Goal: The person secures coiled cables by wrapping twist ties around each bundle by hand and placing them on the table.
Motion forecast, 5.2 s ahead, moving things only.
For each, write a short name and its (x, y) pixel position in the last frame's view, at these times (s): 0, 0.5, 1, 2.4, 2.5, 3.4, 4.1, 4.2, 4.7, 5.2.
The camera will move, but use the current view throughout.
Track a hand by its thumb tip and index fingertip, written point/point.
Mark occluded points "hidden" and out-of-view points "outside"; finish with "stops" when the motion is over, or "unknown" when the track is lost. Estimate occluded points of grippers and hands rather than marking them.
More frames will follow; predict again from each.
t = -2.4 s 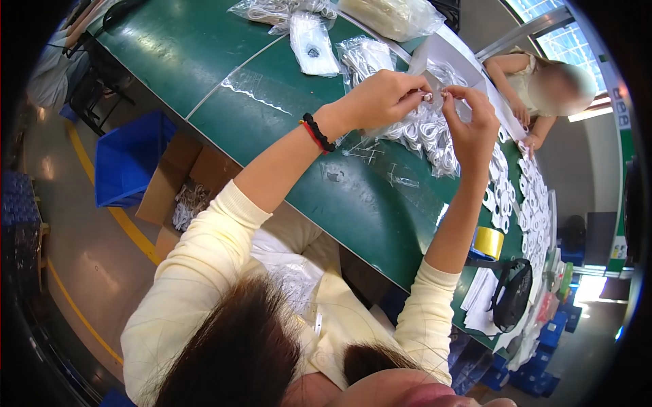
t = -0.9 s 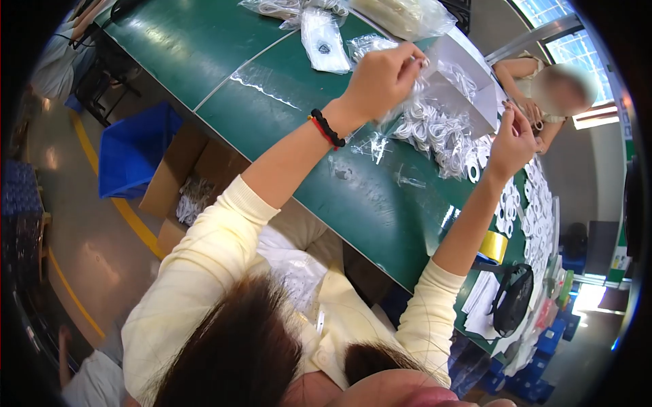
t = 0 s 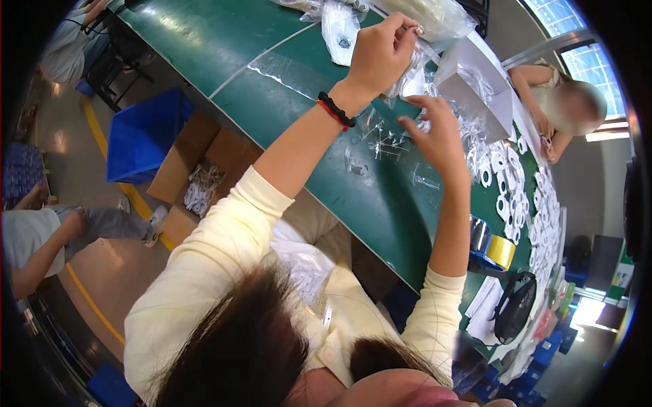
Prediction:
coiled white cable in clear bag: (399, 73) (428, 97) (442, 104) (456, 100) (444, 102) hidden hidden hidden hidden hidden
coiled white cable in clear bag: hidden hidden hidden hidden hidden (395, 52) (425, 107) (425, 112) stops
left hand: (416, 34)/(415, 31) (441, 60)/(439, 56) (450, 78)/(452, 71) (448, 76)/(451, 68) (443, 68)/(446, 58) (377, 19)/(365, 15) (456, 90)/(458, 83) (460, 95)/(462, 85) (459, 104)/(467, 97) (456, 97)/(459, 95)
right hand: (403, 121)/(411, 99) (460, 92)/(460, 90) (481, 96)/(478, 95) (468, 106)/(468, 87) (454, 107)/(450, 93) (391, 65)/(408, 65) (477, 90)/(484, 81) (475, 91)/(478, 82) (478, 96)/(480, 91) (476, 96)/(480, 90)

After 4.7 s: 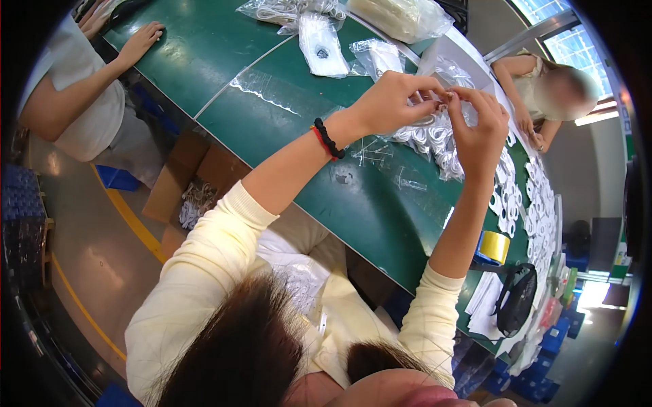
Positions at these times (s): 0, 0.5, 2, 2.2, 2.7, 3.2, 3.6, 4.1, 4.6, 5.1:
coiled white cable in clear bag: (405, 124) (407, 119) (407, 102) (410, 103) (418, 123) (425, 118) (461, 74) hidden hidden hidden
coiled white cable in clear bag: hidden hidden hidden hidden hidden hidden hidden (418, 102) (405, 103) (406, 114)
left hand: (436, 106)/(444, 98) (433, 100)/(436, 97) (417, 70)/(417, 67) (418, 68)/(418, 67) (423, 79)/(433, 73) (426, 82)/(430, 75) (412, 65)/(403, 43) (396, 74)/(383, 64) (419, 80)/(419, 79) (433, 92)/(435, 83)
right hand: (455, 96)/(457, 91) (453, 96)/(458, 90) (445, 89)/(438, 84) (436, 88)/(434, 84) (465, 99)/(462, 89) (459, 98)/(450, 84) (480, 86)/(466, 79) (417, 107)/(430, 96) (445, 81)/(466, 70) (452, 89)/(456, 76)

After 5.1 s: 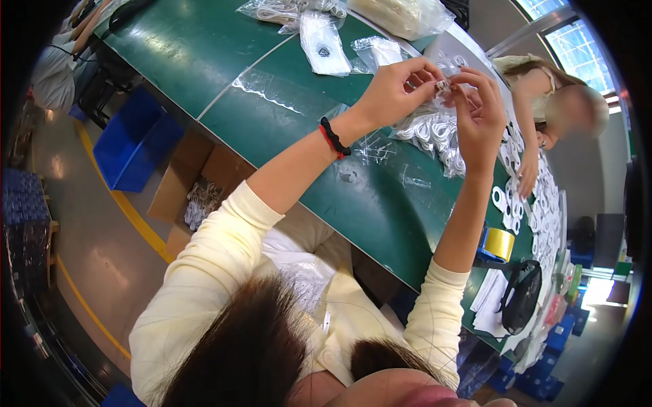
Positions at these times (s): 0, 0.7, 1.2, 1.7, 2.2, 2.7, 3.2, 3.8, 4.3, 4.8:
coiled white cable in clear bag: (410, 112) (409, 115) (409, 116) (396, 78) (377, 65) (398, 95) (412, 110) (421, 115) (416, 107) (444, 81)
left hand: (436, 90)/(438, 81) (433, 91)/(440, 84) (436, 96)/(443, 89) (415, 56)/(412, 51) (384, 29)/(384, 25) (412, 57)/(407, 52) (428, 71)/(424, 62) (425, 71)/(436, 61) (422, 72)/(428, 66) (418, 62)/(418, 47)
right hand: (455, 86)/(459, 74) (453, 94)/(454, 88) (458, 91)/(462, 88) (504, 99)/(501, 96) (368, 114)/(374, 104) (420, 84)/(424, 77) (449, 83)/(439, 79) (461, 88)/(458, 76) (458, 90)/(451, 79) (431, 99)/(424, 94)

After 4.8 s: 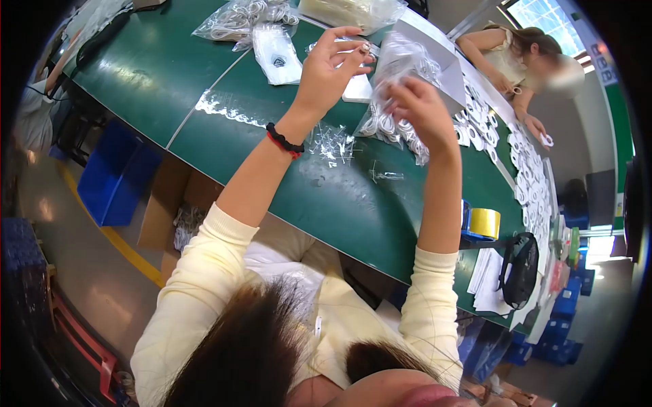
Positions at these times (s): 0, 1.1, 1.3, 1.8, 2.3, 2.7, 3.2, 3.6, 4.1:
coiled white cable in clear bag: hidden (382, 131) (382, 131) (383, 127) (382, 98) (385, 109) (387, 107) (382, 112) (383, 115)
left hand: (366, 55)/(364, 41) (387, 123)/(372, 115) (381, 120)/(366, 118) (380, 109)/(370, 109) (378, 70)/(374, 76) (398, 101)/(393, 75) (391, 77)/(392, 73) (392, 83)/(395, 75) (395, 93)/(399, 83)
right hand: (386, 90)/(380, 86) (400, 107)/(407, 89) (405, 103)/(410, 89) (394, 104)/(408, 89) (410, 77)/(414, 73) (428, 72)/(420, 67) (422, 73)/(417, 65) (409, 77)/(406, 68) (411, 84)/(413, 78)

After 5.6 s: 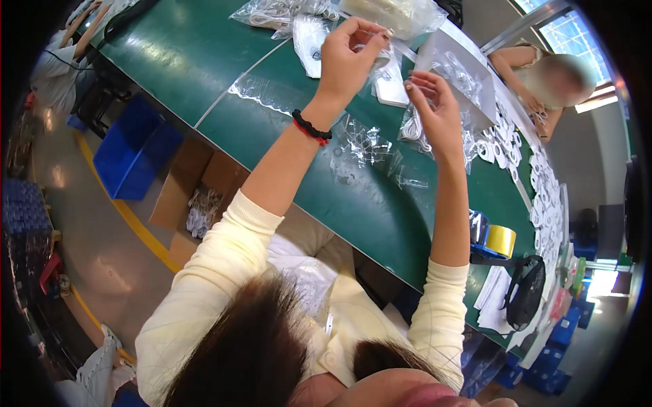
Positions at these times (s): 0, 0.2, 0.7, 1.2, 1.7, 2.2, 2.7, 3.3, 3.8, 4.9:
coiled white cable in clear bag: (375, 63) (401, 88) (417, 107) (423, 116) (421, 108) (460, 71) hidden hidden hidden hidden
coiled white cable in clear bag: hidden hidden hidden hidden hidden hidden (424, 103) (408, 128) (412, 114) (409, 109)
left hand: (386, 37)/(383, 35) (412, 64)/(411, 59) (417, 70)/(422, 63) (410, 69)/(423, 66) (414, 74)/(417, 63) (405, 59)/(401, 49) (409, 82)/(400, 73) (432, 107)/(448, 97) (434, 92)/(436, 92) (426, 85)/(434, 84)
right hand: (408, 86)/(412, 74) (424, 81)/(425, 72) (451, 83)/(444, 74) (466, 90)/(458, 81) (456, 89)/(452, 72) (470, 84)/(463, 82) (428, 105)/(440, 86) (464, 89)/(461, 85) (463, 88)/(457, 91) (458, 91)/(460, 80)

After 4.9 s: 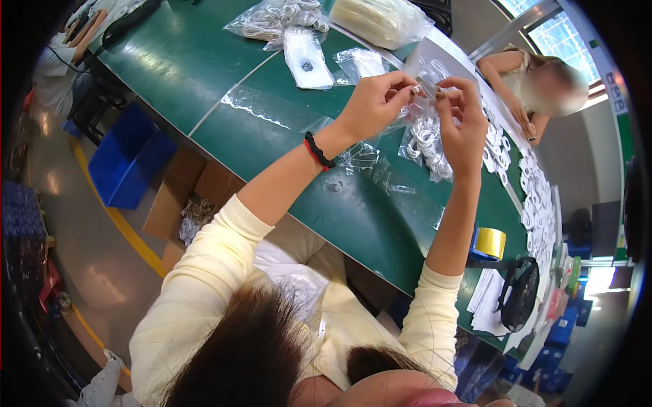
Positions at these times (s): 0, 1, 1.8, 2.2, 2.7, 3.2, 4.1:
coiled white cable in clear bag: (393, 116) (396, 124) (344, 75) (344, 78) (344, 80) (279, 118) (214, 88)
long strip of clear tape: (352, 155) (352, 155) (352, 155) (355, 133) (372, 128) (377, 129) (348, 132)
left hand: (410, 92)/(418, 90) (417, 102)/(422, 102) (347, 30)/(347, 28) (344, 32)/(348, 30) (341, 35)/(342, 32) (309, 95)/(310, 104) (235, 62)/(237, 69)
right hand: (440, 96)/(442, 85) (437, 101)/(441, 96) (352, 130)/(351, 123) (379, 121)/(371, 109) (383, 129)/(396, 112) (399, 131)/(405, 121) (366, 143)/(378, 142)

